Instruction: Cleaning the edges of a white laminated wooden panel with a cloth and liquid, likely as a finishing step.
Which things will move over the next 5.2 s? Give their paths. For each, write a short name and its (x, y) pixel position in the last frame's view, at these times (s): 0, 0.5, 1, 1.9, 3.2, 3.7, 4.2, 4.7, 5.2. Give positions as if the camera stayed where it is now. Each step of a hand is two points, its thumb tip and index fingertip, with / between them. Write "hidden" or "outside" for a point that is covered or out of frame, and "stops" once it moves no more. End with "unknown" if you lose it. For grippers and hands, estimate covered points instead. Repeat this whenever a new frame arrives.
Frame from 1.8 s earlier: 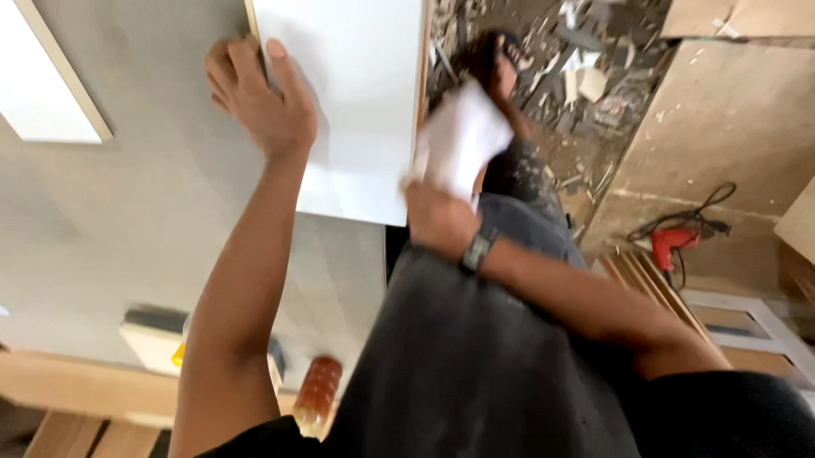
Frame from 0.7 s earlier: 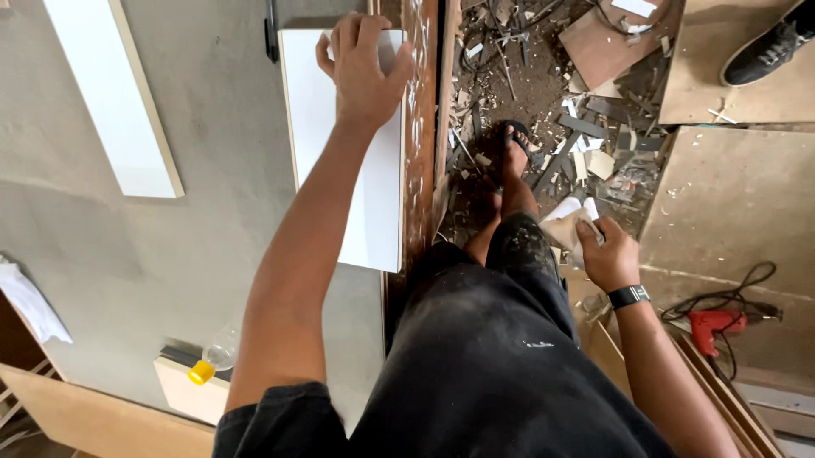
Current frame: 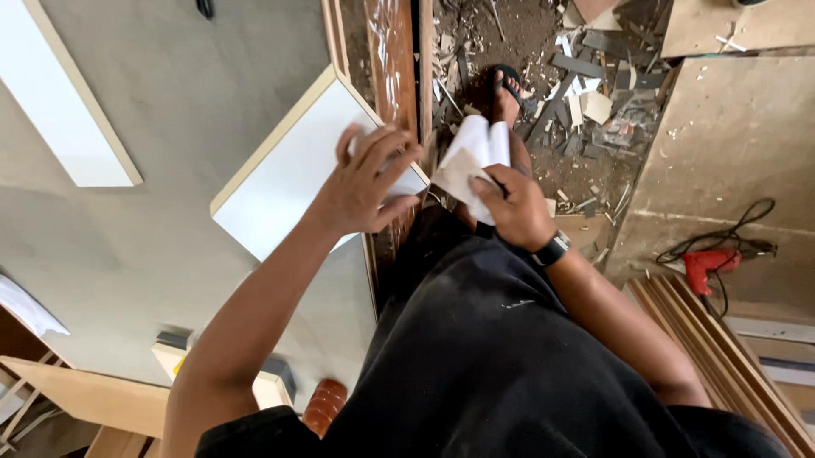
white laminated wooden panel: (316, 170) (319, 172) (306, 164) (289, 191) (285, 200) (285, 200) (285, 200) (295, 206) (264, 169)
white cloth rag: (471, 160) (453, 151) (385, 102) (366, 137) (259, 193) (341, 105) (397, 187) (379, 146) (406, 176)
clear plastic bottle with yellow cap: (205, 340) (205, 340) (205, 340) (205, 340) (205, 340) (213, 331) (251, 286) (241, 288) (155, 345)
left hand: (419, 198)/(423, 150) (363, 172)/(302, 116) (356, 166)/(300, 112) (285, 180)/(252, 146) (293, 292)/(277, 309) (250, 294)/(216, 317) (275, 268)/(241, 280) (260, 268)/(227, 285) (239, 285)/(186, 299)
right hand: (475, 183)/(474, 179) (435, 189)/(428, 180) (341, 76)/(328, 73) (290, 144)/(288, 142) (271, 267)/(266, 255) (335, 169)/(294, 135) (398, 180)/(390, 154) (369, 134)/(362, 107) (409, 155)/(410, 130)

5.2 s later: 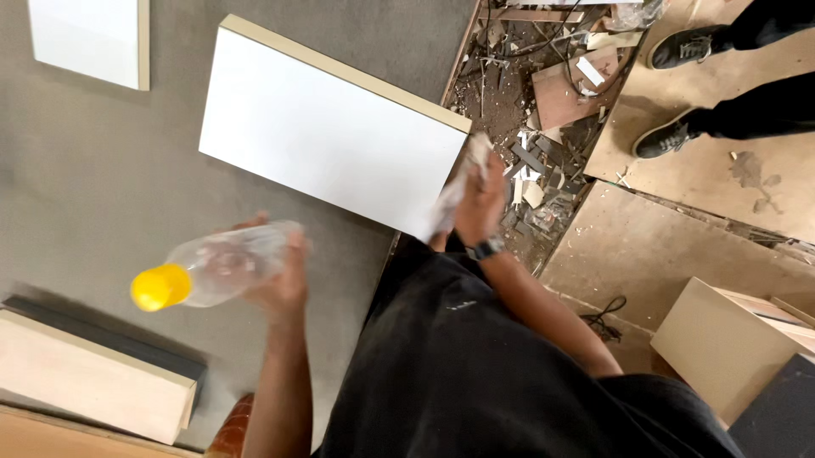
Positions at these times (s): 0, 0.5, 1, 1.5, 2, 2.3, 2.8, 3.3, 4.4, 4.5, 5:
white cloth rag: (461, 184) (504, 211) (498, 232) (488, 235) (475, 238) (483, 220) (509, 203) (468, 134) (463, 143) (482, 154) (462, 142)
clear plastic bottle with yellow cap: (223, 265) (422, 246) (418, 262) (438, 258) (432, 255) (411, 250) (220, 263) (215, 250) stops
left hand: (302, 232)/(244, 228) (419, 264)/(408, 210) (403, 251)/(421, 216) (413, 256)/(422, 220) (403, 252)/(411, 215) (401, 246)/(402, 209) (229, 239)/(163, 257) (350, 189)/(302, 173) (329, 117)/(272, 95) (331, 116)/(273, 94) (320, 108)/(269, 84)
right hand: (474, 168)/(481, 147) (530, 222)/(518, 187) (514, 228)/(531, 170) (511, 216)/(500, 194) (500, 208)/(483, 201) (475, 237)/(470, 225) (530, 187)/(530, 178) (450, 151)/(442, 137) (460, 144)/(459, 140) (449, 180)/(445, 176) (467, 132)/(468, 143)

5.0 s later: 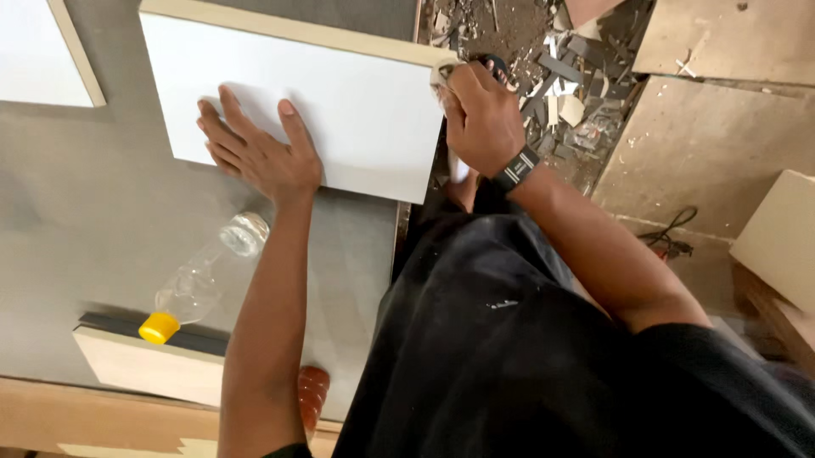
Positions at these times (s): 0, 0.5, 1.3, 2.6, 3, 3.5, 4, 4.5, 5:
white laminated wooden panel: (298, 104) (298, 100) (306, 119) (298, 151) (304, 156) (314, 140) (392, 174) (380, 76) (386, 88)
white cloth rag: (451, 102) (463, 160) (456, 68) (338, 98) (393, 123) (477, 116) (510, 185) (477, 196) (492, 143)
left hand: (281, 104)/(221, 91) (286, 100)/(223, 91) (311, 123)/(245, 113) (304, 142)/(249, 127) (306, 145)/(256, 131) (315, 130)/(266, 119) (393, 163)/(325, 152) (380, 54)/(324, 12) (398, 62)/(332, 24)
right hand: (455, 88)/(459, 102) (418, 225)/(414, 229) (448, 109)/(440, 103) (216, 85)/(216, 74) (317, 117)/(321, 108) (446, 101)/(432, 96) (510, 223)/(517, 220) (479, 183)/(479, 173) (453, 171)/(452, 160)

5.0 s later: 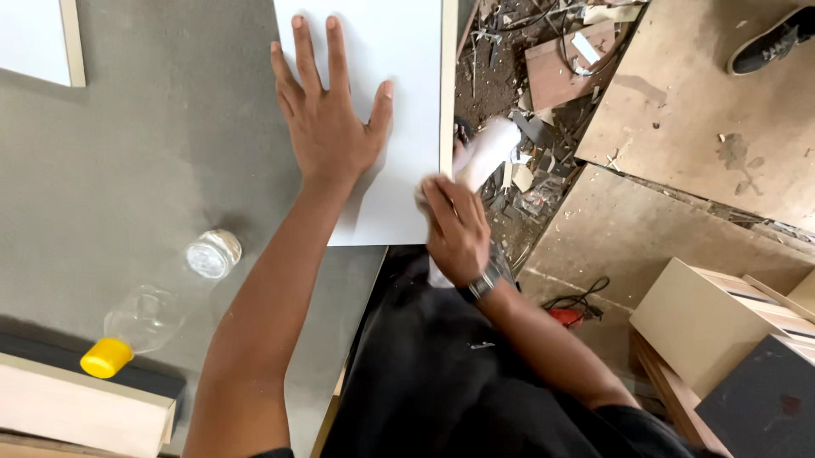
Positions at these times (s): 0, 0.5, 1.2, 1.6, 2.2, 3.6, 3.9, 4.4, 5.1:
white laminated wooden panel: (372, 102) (367, 99) (367, 83) (363, 90) (363, 92) (373, 87) (372, 84) (365, 72) (363, 61)
white cloth rag: (465, 178) (440, 178) (438, 173) (433, 11) (429, 61) outside (449, 1) (429, 2) outside
left hand: (387, 80)/(330, 24) (388, 77)/(328, 20) (386, 77)/(326, 15) (384, 80)/(324, 19) (385, 83)/(329, 22) (388, 80)/(332, 15) (388, 78)/(333, 15) (382, 78)/(330, 13) (383, 75)/(332, 3)
right hand: (422, 198)/(424, 186) (447, 142)/(431, 137) (436, 182)/(423, 177) outside (424, 18)/outside outside (419, 21)/outside outside outside

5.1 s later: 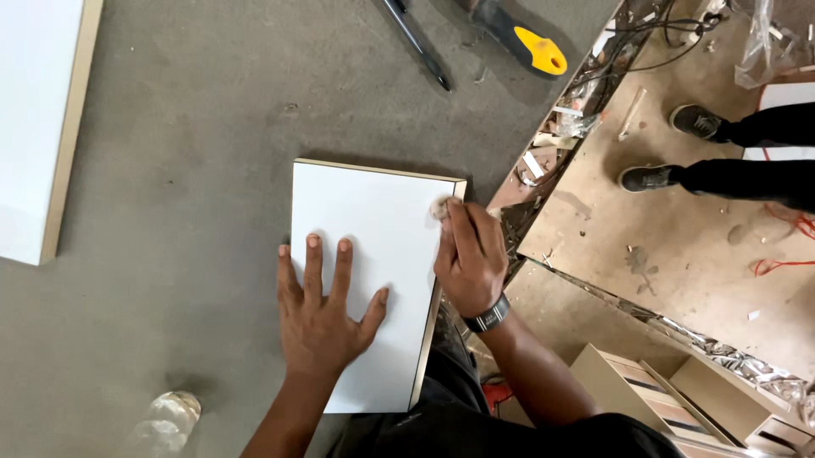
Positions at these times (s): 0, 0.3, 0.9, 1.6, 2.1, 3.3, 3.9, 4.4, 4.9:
white laminated wooden panel: (369, 288) (370, 288) (373, 297) (368, 309) (367, 312) (368, 314) (369, 310) stops
white cloth rag: (446, 211) (444, 198) (443, 219) (429, 351) (421, 340) (435, 299) (425, 361) (426, 299) (432, 342)
left hand: (383, 291)/(348, 242) (383, 290)/(345, 245) (385, 289)/(346, 251) (386, 284)/(346, 251) (384, 280)/(345, 249) stops
right hand: (447, 214)/(450, 198) (453, 202)/(452, 186) (455, 221)/(441, 208) (424, 353)/(415, 349) (435, 344)/(415, 338) (435, 263)/(426, 261) (414, 371)/(414, 379) (441, 306)/(435, 311) (423, 340)/(420, 359)

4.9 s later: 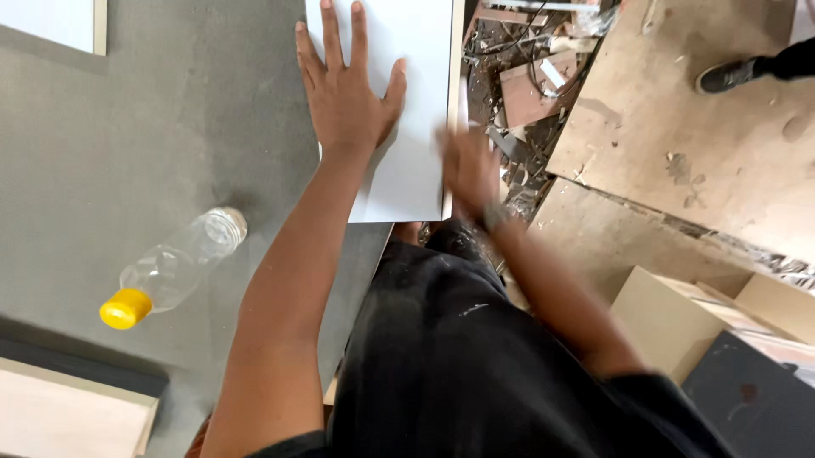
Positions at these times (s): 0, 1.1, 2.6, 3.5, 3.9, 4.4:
white laminated wooden panel: (388, 87) (394, 102) (394, 102) (394, 102) (379, 110) (373, 133)
white cloth rag: (456, 137) (446, 256) (470, 256) (443, 134) (446, 177) (443, 190)
clear plastic bottle with yellow cap: (174, 266) (210, 224) (377, 264) (193, 237) stops
left hand: (399, 60)/(355, 5) (254, 210)/(160, 226) (428, 258)/(430, 221) (365, 198)/(329, 177) (365, 138)/(333, 95) (365, 135)/(331, 93)
right hand: (446, 133)/(446, 164) (482, 252)/(471, 216) (490, 235)/(487, 216) (432, 117)/(439, 114) (434, 150)/(448, 158) (436, 181)/(453, 194)

